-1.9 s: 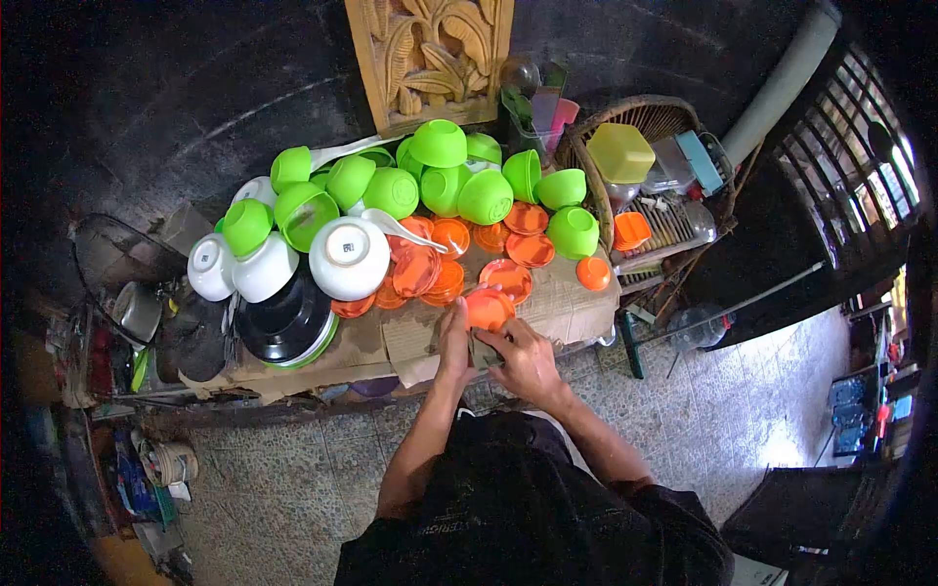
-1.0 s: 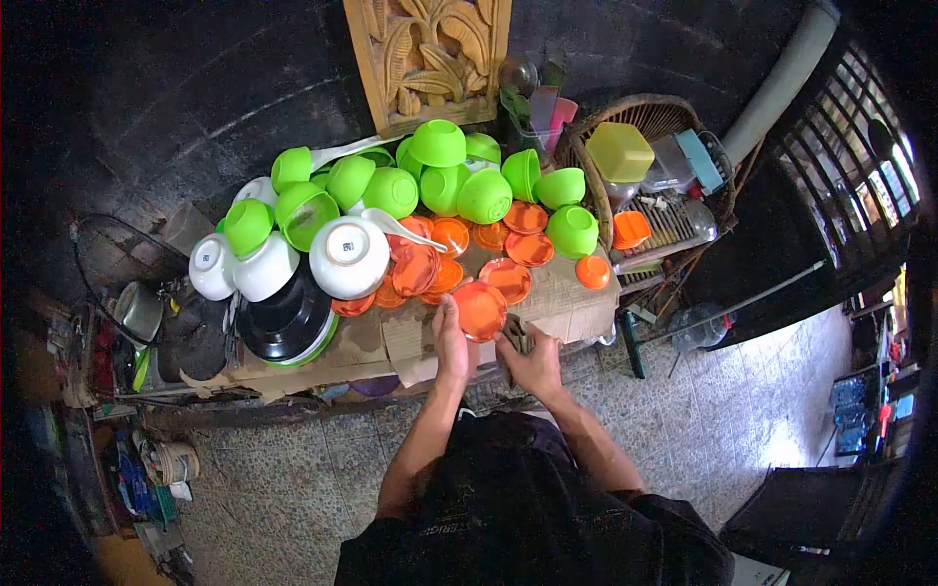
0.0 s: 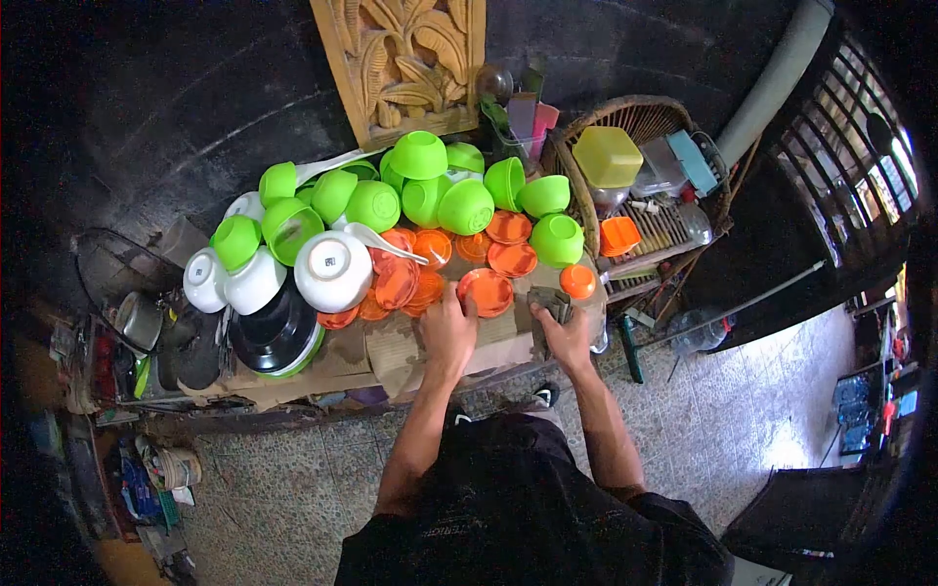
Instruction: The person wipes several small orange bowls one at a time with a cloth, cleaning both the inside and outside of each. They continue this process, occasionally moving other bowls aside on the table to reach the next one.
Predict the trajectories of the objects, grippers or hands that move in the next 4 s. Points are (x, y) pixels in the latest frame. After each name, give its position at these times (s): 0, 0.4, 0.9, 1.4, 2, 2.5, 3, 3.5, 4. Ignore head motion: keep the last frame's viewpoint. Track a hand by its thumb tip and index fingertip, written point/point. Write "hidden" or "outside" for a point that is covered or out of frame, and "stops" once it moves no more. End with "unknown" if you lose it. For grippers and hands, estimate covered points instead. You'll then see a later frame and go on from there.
grey-green cloth: (547, 309) (557, 308) (560, 307) (533, 294) (520, 287) (545, 287) (524, 276) (511, 276) (512, 277)
small shallow orange bowl: (485, 292) (493, 296) (493, 296) (493, 296) (493, 296) (506, 281) (503, 271) (484, 275) (479, 282)
small shallow orange bowl: (513, 259) (513, 259) (516, 271) (477, 259) (454, 316) (470, 323) stops
left hand: (469, 293)/(458, 288) (496, 256)/(482, 243) (505, 267)/(493, 252) (453, 261)/(445, 248) (426, 315)/(418, 305) (450, 322)/(447, 311) stops
right hand: (536, 307)/(539, 302) (547, 305)/(550, 296) (549, 303)/(559, 286) (515, 301)/(542, 300) (502, 298)/(531, 299) (528, 293)/(558, 297) (512, 294)/(536, 274) (502, 291)/(526, 268) (496, 299)/(512, 264)

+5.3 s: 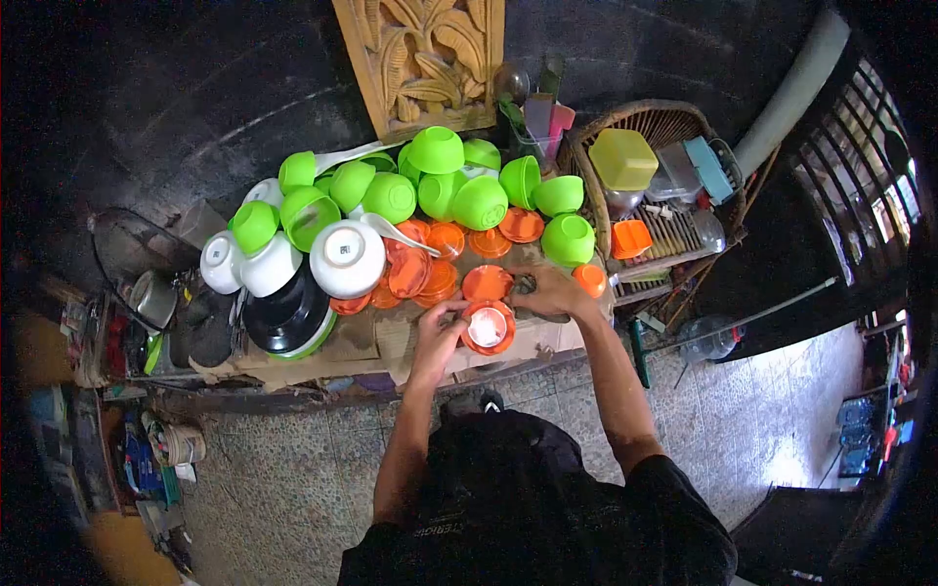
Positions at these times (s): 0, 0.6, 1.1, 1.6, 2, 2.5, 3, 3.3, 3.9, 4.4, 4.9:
grey-green cloth: (525, 286) (545, 292) (567, 296) (551, 304) (547, 302) (474, 318) (504, 312) (468, 314) (497, 304) (495, 332) (475, 308)
small shallow orange bowl: (487, 284) (500, 281) (523, 274) stops
small shallow orange bowl: (488, 327) (500, 325) (514, 315) (481, 308) (485, 308) (484, 300) (486, 309) (484, 299) (486, 310) (490, 307) (487, 292)
left hand: (464, 318)/(465, 303) (480, 316)/(481, 303) (494, 307)/(498, 294) (456, 298)/(462, 288) (456, 293)/(477, 284) (457, 304)/(470, 290) (466, 300)/(483, 290) (461, 303)/(469, 291) (466, 301)/(479, 291) (464, 300)/(476, 291) (461, 303)/(472, 292)
right hand: (507, 302)/(511, 269) (521, 288)/(528, 280) (554, 279)/(564, 279) (540, 300)/(541, 287) (536, 305)/(534, 296) (481, 335)/(473, 304) (517, 321)/(507, 291) (486, 330)/(481, 296) (505, 317)/(502, 285) (508, 345)/(495, 317) (487, 324)/(484, 289)

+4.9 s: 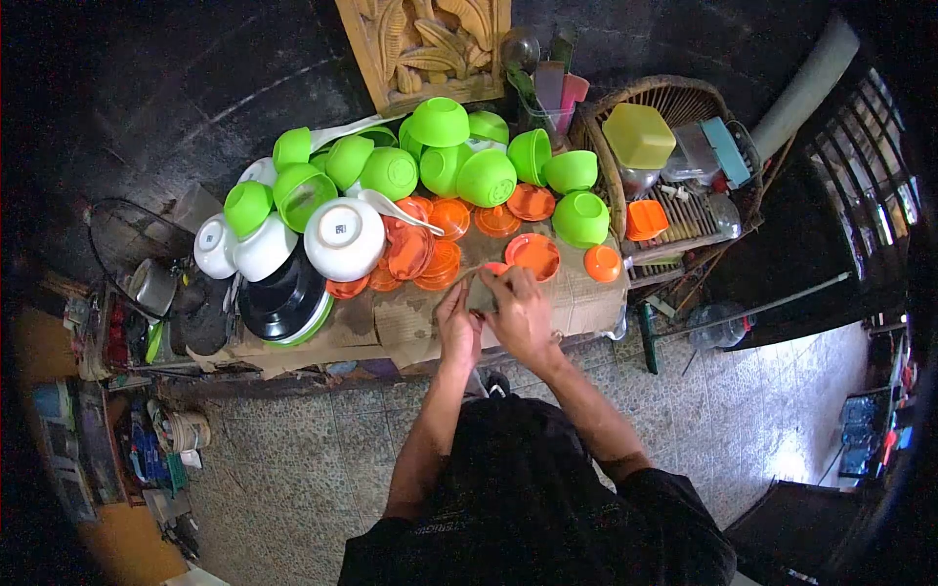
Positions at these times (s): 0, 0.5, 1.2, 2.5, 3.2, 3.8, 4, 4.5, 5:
grey-green cloth: (481, 292) (508, 307) (493, 331) (519, 332) (542, 291) (493, 328) (508, 300) (491, 329) (484, 302)
small shallow orange bowl: (494, 274) (492, 290) (495, 291) (498, 298) (489, 298) (489, 288) (488, 295) (492, 291) (488, 281)
right hand: (493, 308)/(491, 271) (514, 324)/(511, 292) (502, 345)/(492, 313) (533, 336)/(516, 317) (524, 293)/(536, 283) (511, 342)/(494, 307) (524, 315)/(510, 283) (505, 345)/(490, 311) (497, 319)/(489, 285)

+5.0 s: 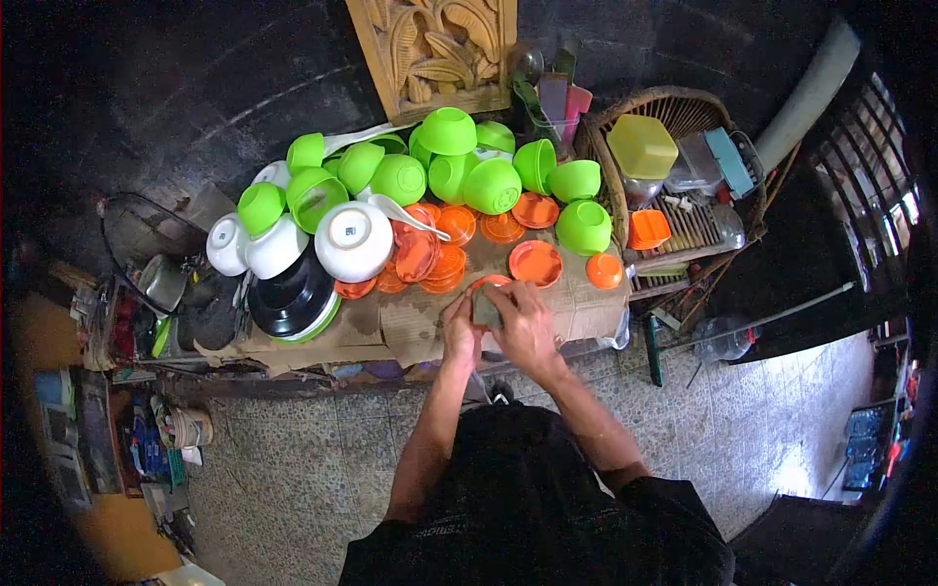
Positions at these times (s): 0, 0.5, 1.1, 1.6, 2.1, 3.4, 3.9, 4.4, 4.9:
grey-green cloth: (487, 305) (513, 297) (470, 313) (504, 332) (501, 291) (481, 297) (503, 293) (506, 317) (475, 313)
small shallow orange bowl: (491, 286) (490, 300) (490, 285) (487, 288) (488, 305) (486, 278) (484, 295) (488, 292) (487, 284)
left hand: (469, 291)/(484, 283) (465, 287)/(484, 278) (446, 287)/(476, 284) (458, 280)/(477, 271) (472, 287)/(487, 278) (458, 284)/(473, 275) stops
right hand: (499, 322)/(491, 288) (515, 312)/(514, 278) (479, 328)/(472, 297) (512, 343)/(502, 313) (511, 304)/(508, 267) (495, 313)/(488, 280) (512, 307)/(505, 272) (518, 329)/(506, 297) (489, 326)/(479, 296)

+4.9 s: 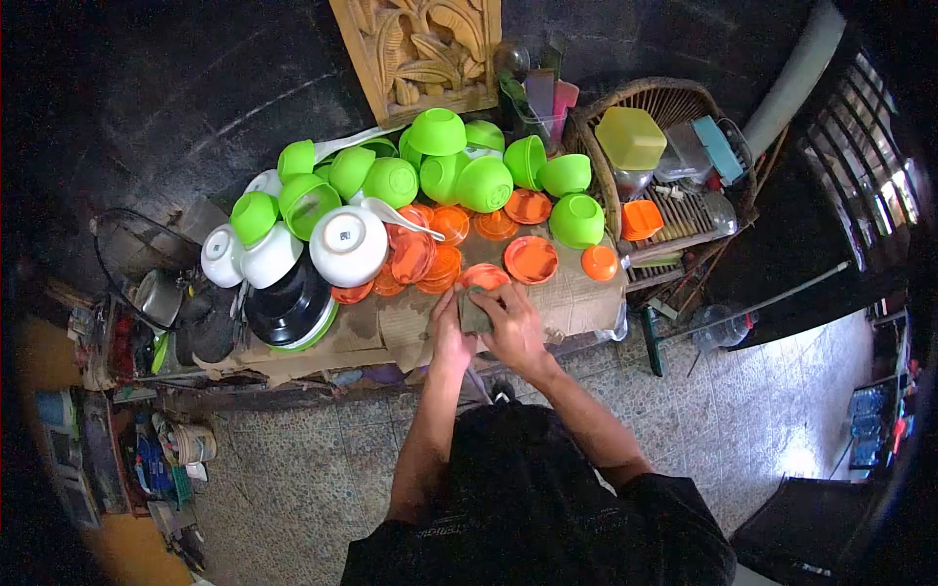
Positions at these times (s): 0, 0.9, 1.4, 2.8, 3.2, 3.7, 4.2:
grey-green cloth: (473, 311) (516, 325) (538, 326) (577, 313) (582, 312) (593, 299) (565, 286)
small shallow orange bowl: (484, 281) (481, 301) (511, 295) (532, 258) stops
small shallow orange bowl: (494, 224) (494, 224) (494, 224) (494, 224) (494, 223) (518, 229) (523, 290)
left hand: (454, 286)/(468, 275) (458, 291)/(475, 282) (496, 287)/(489, 273) (541, 227)/(532, 223) (540, 220)/(535, 218) (526, 234)/(528, 229) (515, 322)/(514, 288)
right hand: (489, 323)/(477, 293) (502, 336)/(502, 311) (539, 333)/(534, 313) (558, 315)/(569, 305) (562, 313)/(574, 306) (580, 291)/(576, 289) (543, 290)/(546, 281)

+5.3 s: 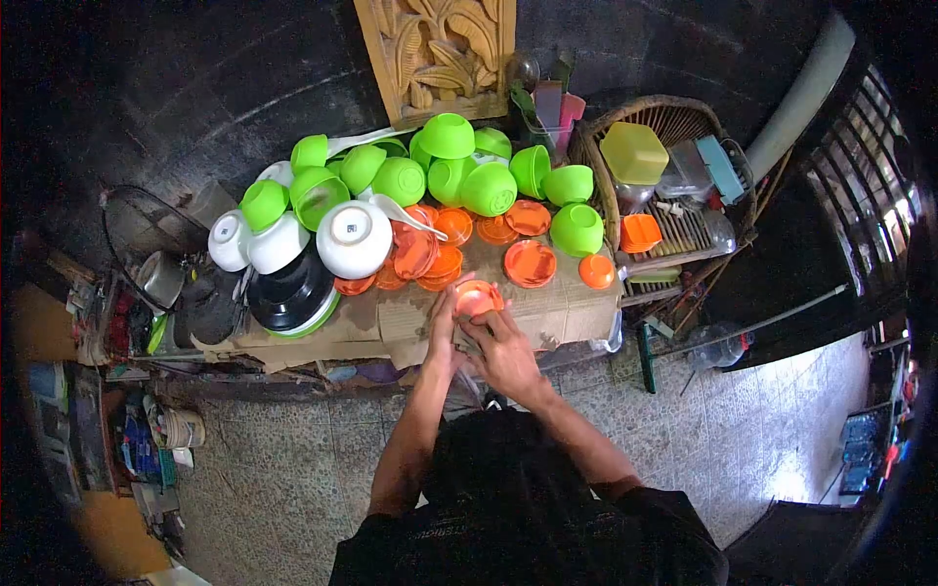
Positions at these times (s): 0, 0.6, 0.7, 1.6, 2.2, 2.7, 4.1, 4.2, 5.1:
grey-green cloth: (471, 331) (500, 297) (490, 289) (482, 299) (494, 312) (483, 331) (496, 290) (483, 287) (485, 294)
right hand: (476, 349)/(465, 318) (507, 307)/(504, 280) (496, 304)/(497, 274) (494, 314)/(490, 284) (503, 324)/(496, 296) (493, 341)/(483, 318) (498, 307)/(497, 273) (490, 306)/(488, 272) (493, 310)/(486, 277)

